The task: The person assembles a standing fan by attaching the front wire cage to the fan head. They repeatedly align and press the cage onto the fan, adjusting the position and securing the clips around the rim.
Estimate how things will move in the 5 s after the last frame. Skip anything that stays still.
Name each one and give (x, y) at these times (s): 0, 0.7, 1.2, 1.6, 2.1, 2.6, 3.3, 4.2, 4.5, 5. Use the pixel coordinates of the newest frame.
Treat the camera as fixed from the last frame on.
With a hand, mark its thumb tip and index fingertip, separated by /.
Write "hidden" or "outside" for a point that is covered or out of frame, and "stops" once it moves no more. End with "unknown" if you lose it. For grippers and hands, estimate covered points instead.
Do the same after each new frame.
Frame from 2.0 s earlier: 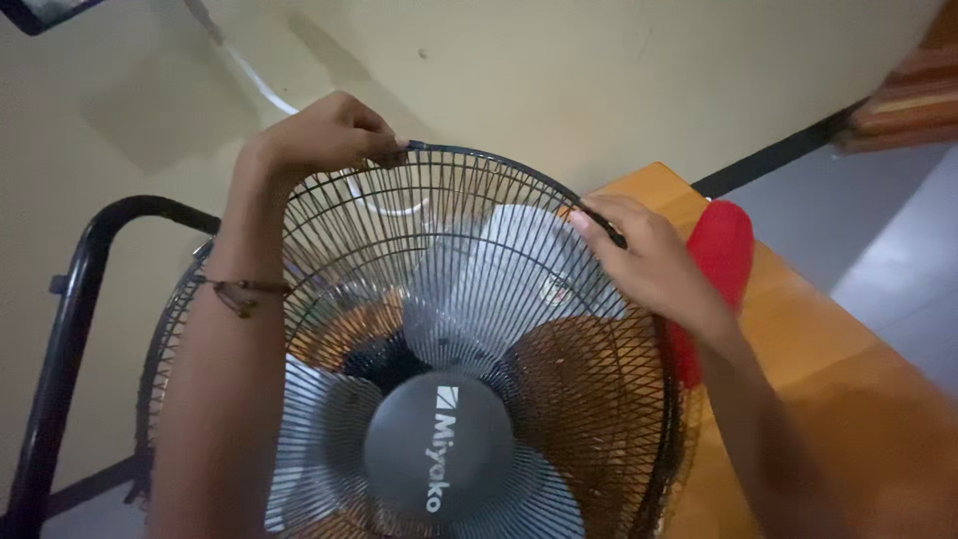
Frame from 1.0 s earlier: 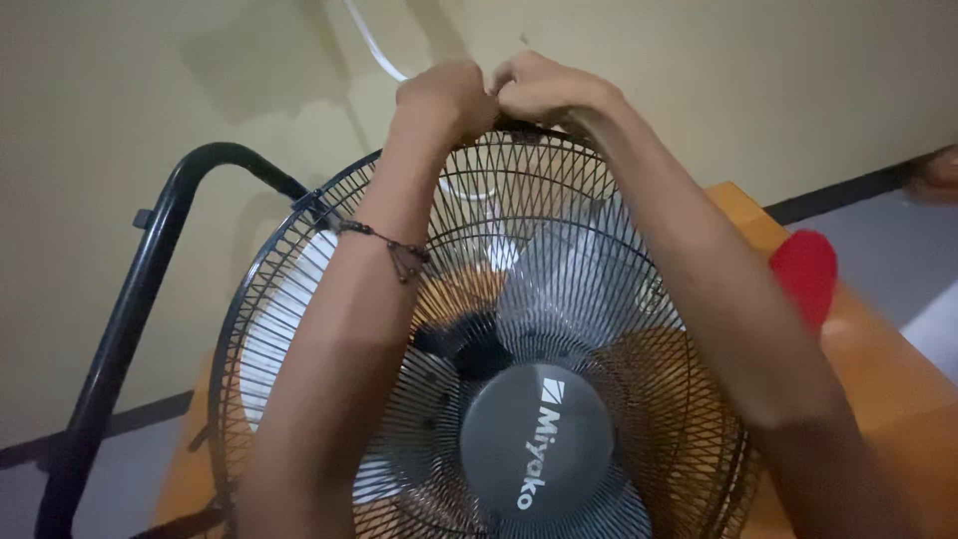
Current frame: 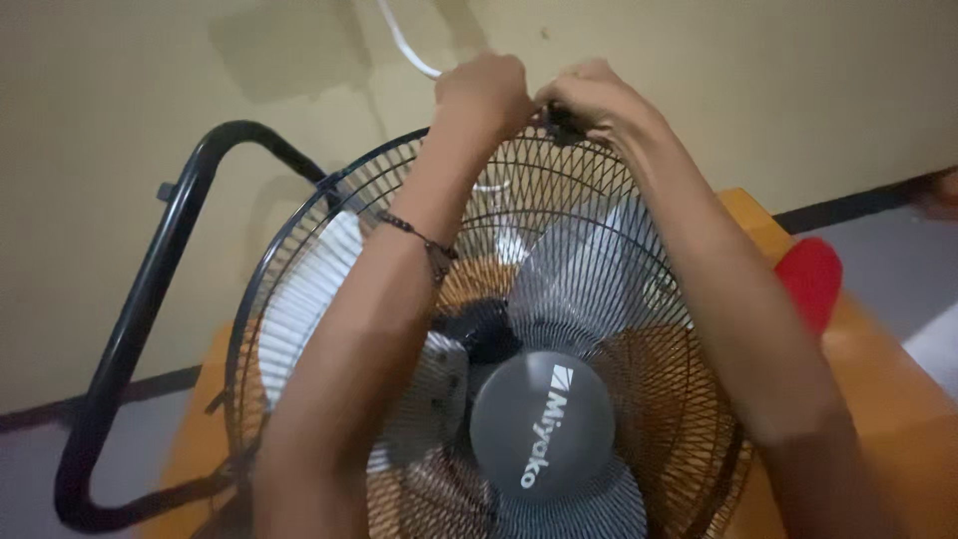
black wire front fan cage with Miyako hub: (542, 427) (507, 438) (520, 431) (523, 433) (519, 431) (506, 427) (510, 433) (510, 424) (523, 408) (557, 399)
left hand: (532, 110)/(505, 96) (206, 344)/(217, 290) (178, 339)/(189, 361) (166, 337)/(180, 360) (164, 338)/(179, 355) (155, 332)/(176, 371) (177, 327)/(182, 368) (166, 325)/(187, 361) (184, 395)/(195, 385) (186, 400)/(180, 381)
right hand: (541, 98)/(547, 106) (381, 100)/(387, 84) (273, 199)/(291, 199) (290, 185)/(300, 130) (288, 178)/(295, 127) (348, 59)/(347, 51) (536, 151)/(546, 141) (542, 147)/(564, 152) (570, 150)/(584, 155) (605, 168)/(613, 183)

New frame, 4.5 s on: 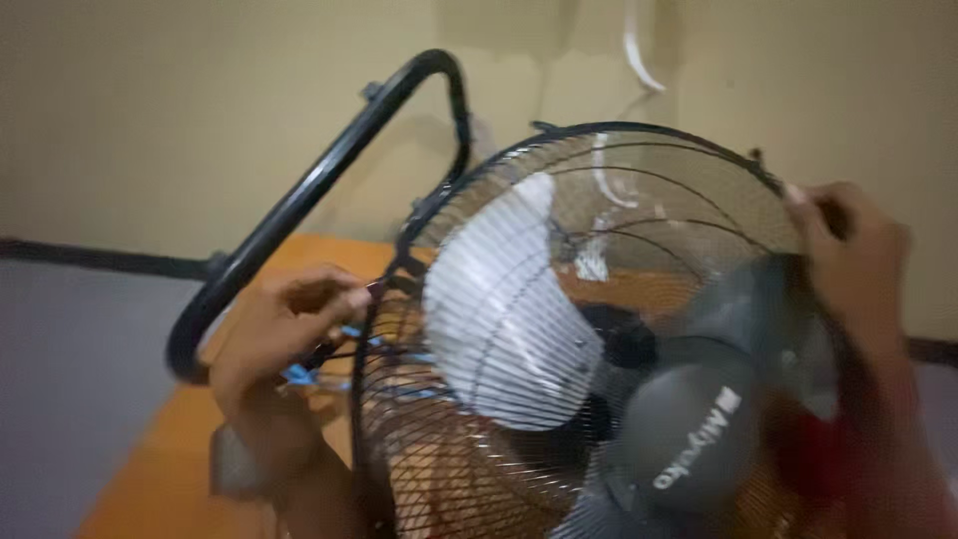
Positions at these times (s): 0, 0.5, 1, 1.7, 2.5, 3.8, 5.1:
black wire front fan cage with Miyako hub: (689, 434) (715, 437) (683, 429) (622, 401) (633, 395) (612, 413) (637, 426)
left hand: (362, 296)/(363, 290) (369, 302)/(369, 283) (352, 277)/(359, 268) (802, 137)/(754, 100) (779, 174)/(721, 143) (758, 133)/(733, 132) (738, 138)/(726, 130)
right hand: (800, 202)/(803, 211) (800, 229)/(792, 247) (799, 215)/(801, 214) (902, 335)/(879, 320) (898, 338)/(871, 313) (890, 320)/(877, 315) (780, 130)/(781, 141)

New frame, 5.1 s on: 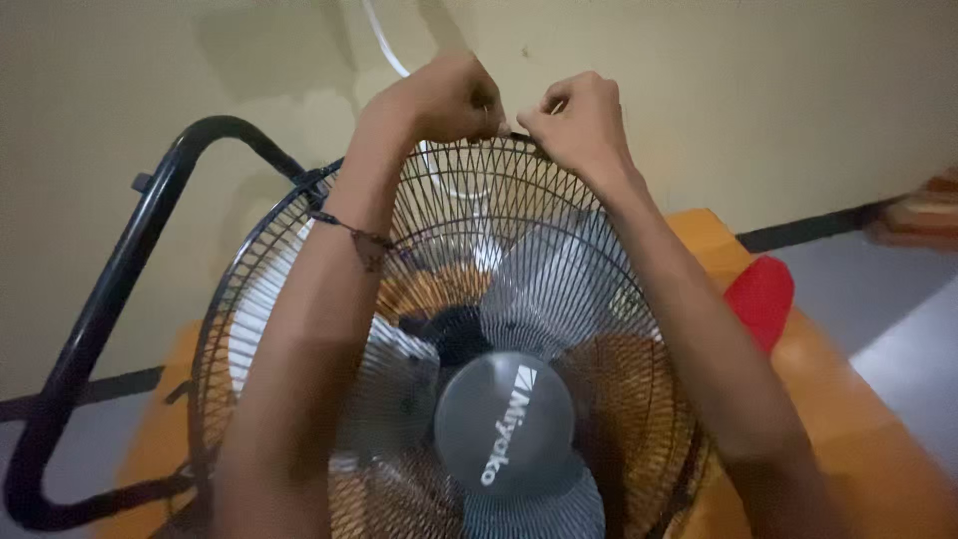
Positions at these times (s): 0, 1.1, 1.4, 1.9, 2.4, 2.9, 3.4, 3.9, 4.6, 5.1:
black wire front fan cage with Miyako hub: (504, 424) (495, 418) (492, 425) (494, 434) (492, 422) (445, 453) (386, 458) (405, 457) (426, 427) (506, 392)
left hand: (502, 128)/(493, 122) (247, 257)/(234, 223) (240, 257)/(245, 233) (249, 249)/(250, 223) (155, 377)/(161, 369) (125, 430)/(142, 404) (142, 479)/(123, 404) (169, 468)/(149, 448) (129, 412)/(138, 367) (268, 140)/(281, 149)
right hand: (531, 111)/(540, 118) (287, 145)/(290, 119) (280, 145)/(313, 137) (269, 142)/(345, 169) (329, 164)/(349, 157) (231, 238)/(255, 221) (67, 422)/(140, 400) (89, 433)/(170, 405) (234, 124)/(261, 132) (318, 147)/(320, 153)

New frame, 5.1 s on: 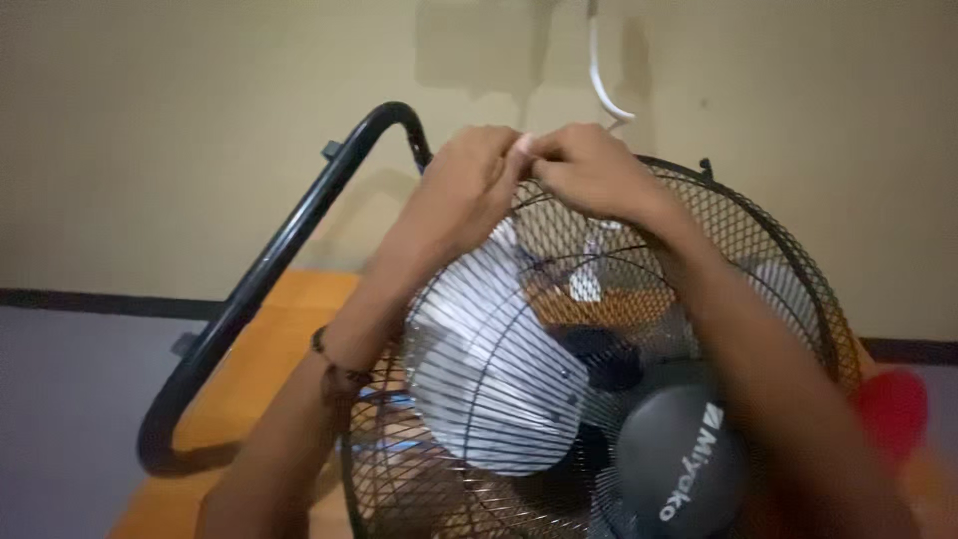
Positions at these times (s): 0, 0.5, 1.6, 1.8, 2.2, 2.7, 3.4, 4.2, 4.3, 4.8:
black wire front fan cage with Miyako hub: (683, 457) (680, 470) (677, 468) (676, 467) (675, 452) (664, 469) (672, 470) (662, 473) (657, 478) (659, 469)
left hand: (524, 148)/(516, 156) (504, 123)/(496, 157) (512, 131)/(480, 178) (520, 147)/(487, 182) (524, 173)/(503, 180) (708, 155)/(663, 169) (737, 172)/(681, 162) (752, 214)/(716, 165) (757, 216)/(723, 168) (762, 226)/(716, 166)
right hand: (539, 161)/(529, 165) (525, 159)/(513, 149) (523, 117)/(515, 167) (522, 106)/(525, 166) (596, 130)/(610, 142) (725, 165)/(716, 169) (741, 162)/(741, 174) (737, 171)/(731, 178) (737, 175)/(730, 180) (766, 145)/(748, 162)

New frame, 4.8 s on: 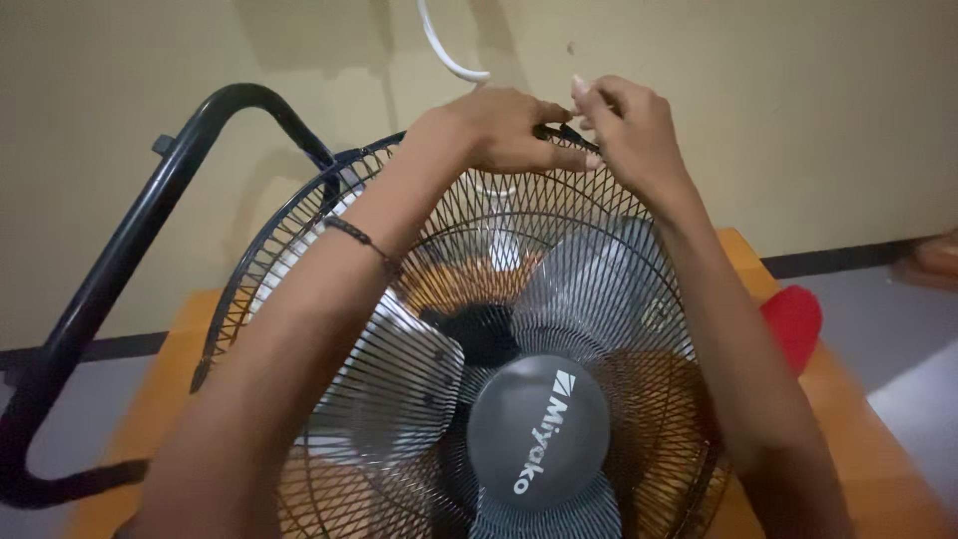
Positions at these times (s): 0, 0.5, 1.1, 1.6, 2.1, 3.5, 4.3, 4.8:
black wire front fan cage with Miyako hub: (539, 430) (554, 428) (537, 437) (548, 431) (554, 430) (556, 417) (535, 403) (427, 395)
left hand: (588, 172)/(553, 118) (604, 174)/(569, 143) (599, 166)/(577, 135) (588, 135)/(535, 136) (549, 115)/(520, 118) (543, 110)/(511, 124) (193, 322)/(217, 271) (210, 378)/(208, 350)
right hand: (583, 89)/(580, 109) (568, 99)/(564, 123) (561, 94)/(580, 127) (573, 90)/(584, 132) (562, 112)/(567, 136) (545, 88)/(557, 96) (521, 105)/(534, 88) (183, 359)/(191, 347)

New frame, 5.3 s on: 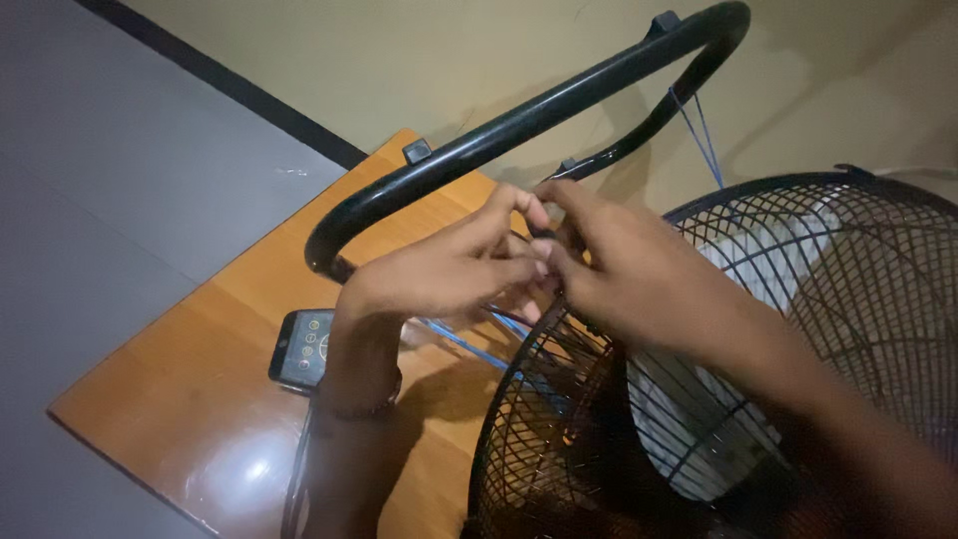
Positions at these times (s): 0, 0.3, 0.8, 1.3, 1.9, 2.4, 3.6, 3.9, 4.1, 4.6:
black wire front fan cage with Miyako hub: (861, 524) outside outside outside outside outside outside outside outside outside
left hand: (537, 261)/(536, 235) (548, 264)/(550, 235) (568, 282)/(552, 247) (564, 270)/(560, 244) (534, 287)/(546, 270) (596, 221)/(587, 208) outside/(905, 203) outside/(916, 204) outside/(905, 204) outside/(927, 193)
right hand: (541, 252)/(531, 203) (545, 251)/(552, 234) (596, 200)/(602, 198) (582, 217)/(589, 218) (562, 219)/(569, 218) (585, 207)/(593, 186) outside outside outside outside

